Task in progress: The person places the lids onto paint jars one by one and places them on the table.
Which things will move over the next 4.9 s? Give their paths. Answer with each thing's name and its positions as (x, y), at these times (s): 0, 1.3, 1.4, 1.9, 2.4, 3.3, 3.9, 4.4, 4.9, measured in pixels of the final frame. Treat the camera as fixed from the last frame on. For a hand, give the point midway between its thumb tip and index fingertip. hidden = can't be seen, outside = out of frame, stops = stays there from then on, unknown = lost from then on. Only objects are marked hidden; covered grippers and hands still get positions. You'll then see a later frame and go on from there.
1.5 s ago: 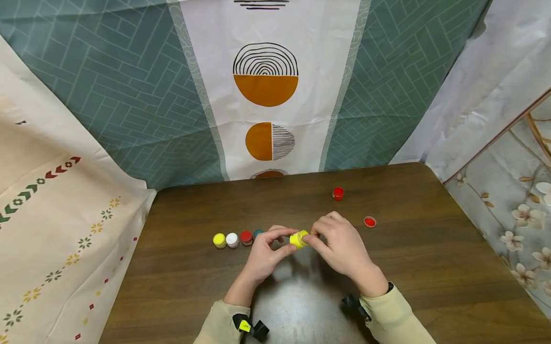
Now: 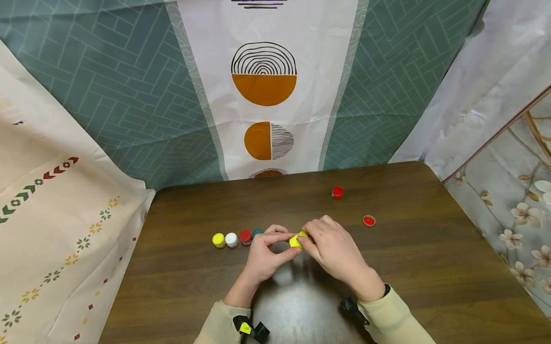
yellow paint jar with lid: (297, 241) (273, 231) stops
red paint jar: (337, 193) (337, 193) (337, 193) (337, 193) (337, 193) (337, 193) (339, 193) (334, 191) (310, 220)
left hand: (296, 244) (273, 233) (274, 234) (273, 236) (292, 215) (333, 193) (336, 192) (331, 191) (307, 218)
right hand: (300, 239) (340, 227) (341, 228) (341, 230) (359, 223) (372, 220) (374, 220) (372, 221) (360, 220)

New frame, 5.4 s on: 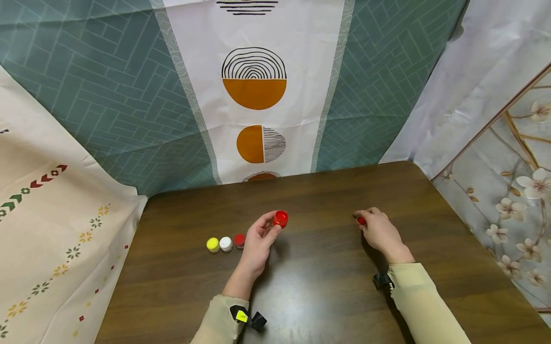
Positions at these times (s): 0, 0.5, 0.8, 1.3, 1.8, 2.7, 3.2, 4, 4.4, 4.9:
red paint jar: (281, 220) (287, 224) (291, 226) (292, 226) (294, 229) (296, 232) stops
red jar lid: (362, 221) (338, 218) (319, 216) (308, 222) (305, 223) (302, 230) stops
left hand: (279, 220) (285, 226) (287, 227) (289, 228) (290, 230) (292, 235) stops
right hand: (355, 220) (340, 206) (316, 218) (300, 224) (300, 225) (298, 232) (298, 233) (299, 229) (298, 234) (302, 228)

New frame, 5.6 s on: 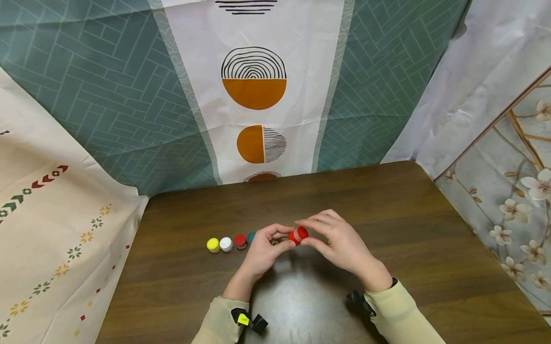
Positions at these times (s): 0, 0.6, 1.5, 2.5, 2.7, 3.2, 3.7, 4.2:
red jar lid: (302, 233) (301, 232) (299, 231) (298, 235) (298, 233) (299, 228) (286, 230) (287, 231)
right hand: (297, 234) (301, 225) (297, 232) (293, 236) (294, 237) (294, 233) (308, 217) (307, 230)

